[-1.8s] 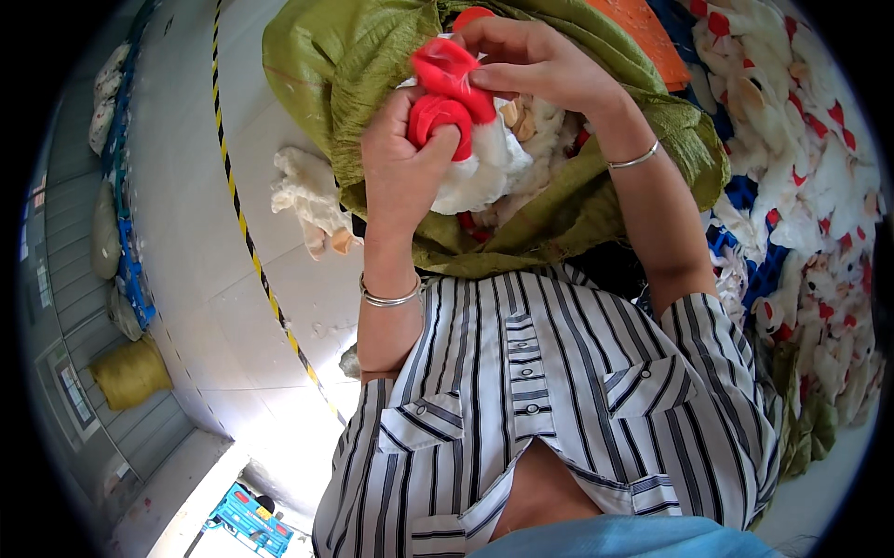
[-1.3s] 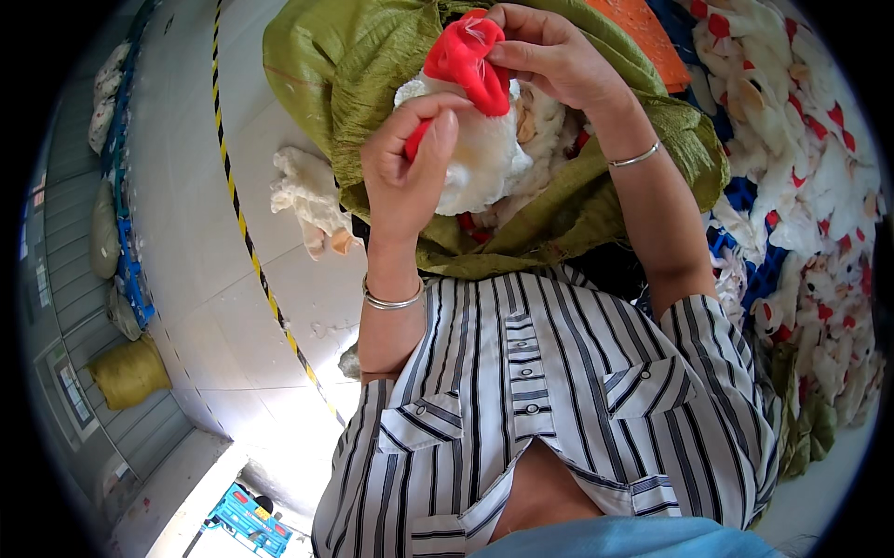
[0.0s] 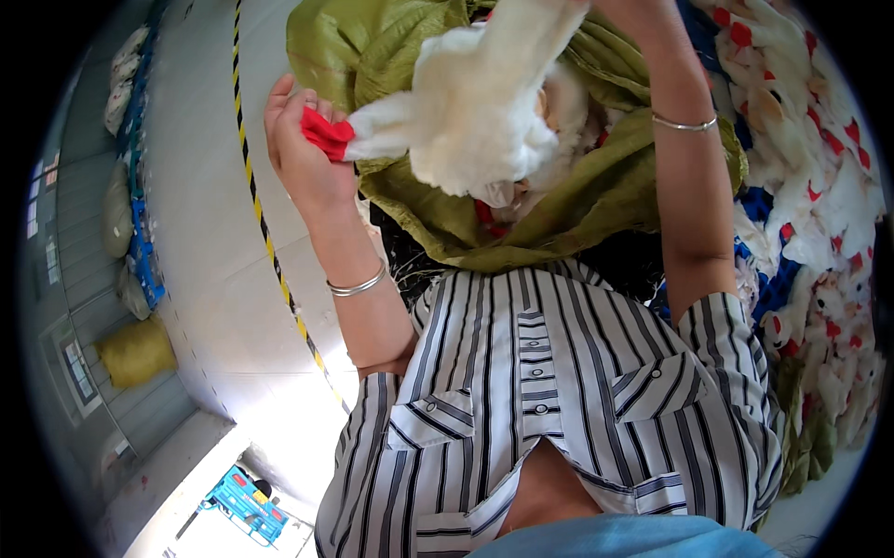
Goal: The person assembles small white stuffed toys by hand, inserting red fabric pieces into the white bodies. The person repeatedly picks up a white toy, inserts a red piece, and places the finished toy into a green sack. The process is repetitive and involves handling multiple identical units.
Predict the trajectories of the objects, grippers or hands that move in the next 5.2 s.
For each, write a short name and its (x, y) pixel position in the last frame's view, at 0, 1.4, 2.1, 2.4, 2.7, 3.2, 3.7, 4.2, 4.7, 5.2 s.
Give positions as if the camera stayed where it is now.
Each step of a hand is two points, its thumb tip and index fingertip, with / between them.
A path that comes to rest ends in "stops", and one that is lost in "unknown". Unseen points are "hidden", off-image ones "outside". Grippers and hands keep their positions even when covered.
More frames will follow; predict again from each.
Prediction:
white plush lamb skin with red paws: (478, 112) (529, 100) (534, 114) (543, 104) (524, 65) (447, 102) hidden hidden hidden hidden
white plush lamb skin with red paws: hidden hidden hidden hidden hidden (556, 74) (537, 73) (548, 43) (571, 103) (574, 76)
left hand: (316, 94)/(314, 75) (462, 46)/(450, 45) (486, 66)/(481, 65) (463, 54)/(456, 46) (319, 79)/(313, 65) (348, 72)/(344, 40) (507, 92)/(494, 78) (491, 51)/(487, 51) (470, 78)/(467, 62) (374, 71)/(388, 64)
right hand: outside (480, 44)/(482, 40) (500, 67)/(488, 56) (522, 48)/(526, 45) outside (484, 150)/(479, 106) unknown

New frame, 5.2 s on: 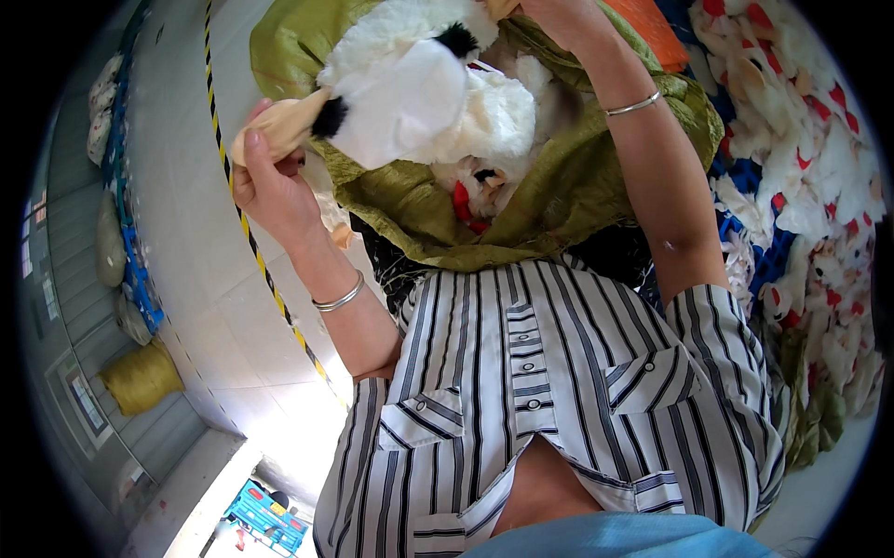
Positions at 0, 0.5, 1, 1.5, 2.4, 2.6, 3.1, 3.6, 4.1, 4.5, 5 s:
white plush lamb skin with red paws: (426, 95) (418, 96) (434, 94) (431, 91) (425, 123) (415, 123) (420, 72) (388, 109) (350, 145) (386, 120) (347, 117)
left hand: (249, 131)/(271, 114) (267, 154)/(254, 132) (284, 171)/(292, 163) (389, 93)/(372, 82) (382, 96)/(389, 104) (361, 111)/(376, 109) (360, 65)/(380, 59) (305, 97)/(327, 79) (299, 115)/(318, 102) (359, 121)/(365, 123) (237, 119)/(271, 80)
right hand: outside outside outside (415, 9)/(420, 24) (405, 54)/(400, 45) (393, 49)/(400, 45) (394, 106)/(422, 108) (398, 84)/(399, 84) (372, 149)/(370, 149) (402, 10)/(397, 31) (381, 70)/(382, 68)

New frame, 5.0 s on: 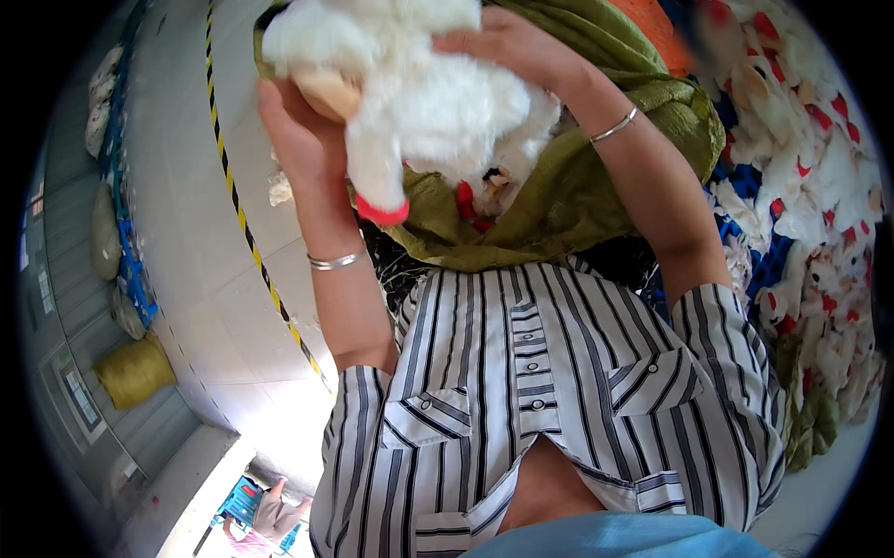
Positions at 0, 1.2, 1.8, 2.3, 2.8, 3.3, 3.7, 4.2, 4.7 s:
white plush lamb skin with red paws: (419, 86) (493, 104) (501, 63) (553, 47) (491, 60) (396, 15) (397, 26) (300, 53) (335, 53)
left hand: (270, 80)/(311, 44) (458, 91)/(442, 70) (337, 129)/(333, 123) (179, 183)/(185, 165) (464, 92)/(439, 71) outside (170, 63)/(214, 38) (112, 162)/(150, 109) (120, 164)/(158, 114)
right hand: (442, 45)/(436, 45) (469, 56)/(456, 19) outside unknown

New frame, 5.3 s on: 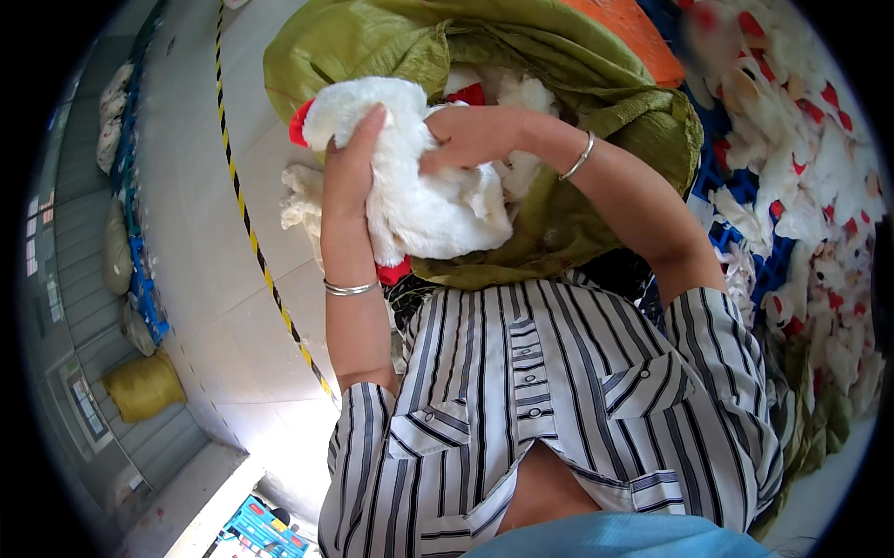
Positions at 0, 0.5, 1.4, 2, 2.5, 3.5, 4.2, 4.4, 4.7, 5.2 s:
white plush lamb skin with red paws: hidden (502, 95) (361, 89) (481, 67) (441, 66) (439, 88) (470, 117) (486, 105) (484, 98) (467, 119)
left hand: (367, 109)/(374, 101) (510, 100)/(492, 89) (387, 35)/(411, 10) (453, 103)/(446, 94) (479, 100)/(466, 79) (285, 160)/(286, 161) (379, 111)/(377, 99) (451, 92)/(448, 105) (438, 65)/(449, 75) (401, 100)/(416, 96)
right hand: (418, 170)/(429, 152) outside (440, 65)/(423, 48) outside/(508, 11) (448, 44)/(445, 58) outside (452, 38)/(462, 54) outside (466, 35)/(468, 32) (469, 31)/(478, 32)

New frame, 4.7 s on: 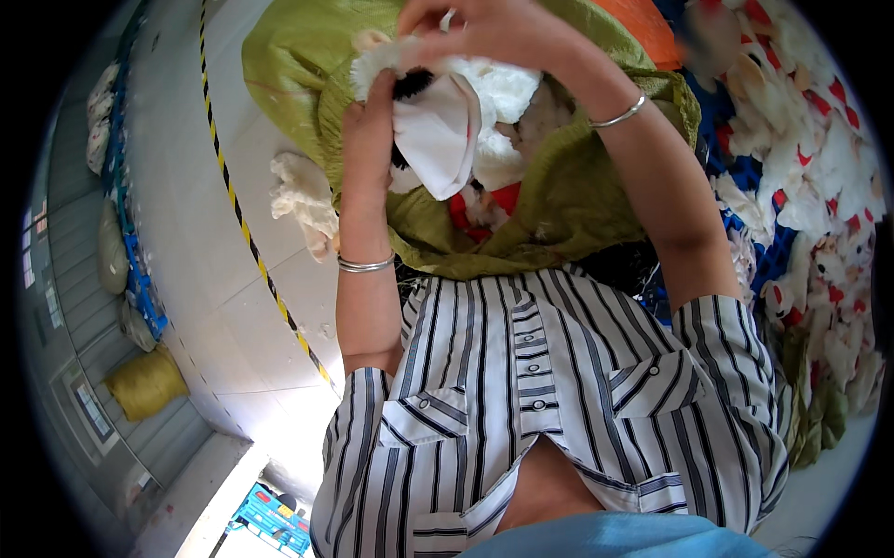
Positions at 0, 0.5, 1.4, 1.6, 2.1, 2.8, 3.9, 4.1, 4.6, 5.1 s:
white plush lamb skin with red paws: (454, 112) (429, 146) (362, 158) (362, 166) (408, 134) (381, 117) (326, 185) (263, 212) (362, 187) hidden
left hand: (392, 75)/(410, 84) (346, 128)/(369, 115) (250, 155)/(302, 97) (254, 167)/(308, 106) (361, 132)/(358, 124) (342, 178)/(358, 157) (168, 280)/(173, 264) (138, 312)/(134, 284) (219, 149)/(234, 118) (467, 163)/(460, 134)
right hand: (418, 39)/(423, 33) (422, 32)/(436, 32) (386, 140)/(400, 149) (384, 154)/(394, 174) outside/(402, 17) (375, 39)/(361, 61) (397, 102)/(397, 93) outside (357, 190)/(354, 158) outside

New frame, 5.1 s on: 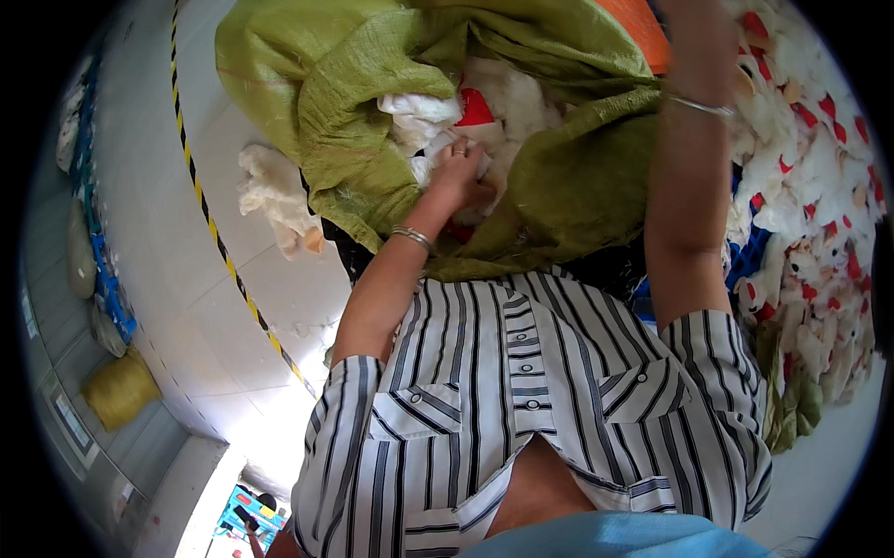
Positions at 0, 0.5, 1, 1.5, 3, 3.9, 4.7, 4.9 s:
white plush lamb skin with red paws: (468, 160) (477, 174) (446, 290) (508, 239) (606, 285) hidden (829, 247) (737, 194)
left hand: (487, 181)/(480, 147) (426, 166)/(403, 128) (158, 233)/(171, 166) (312, 82)/(361, 88) (581, 211)/(528, 163) unknown

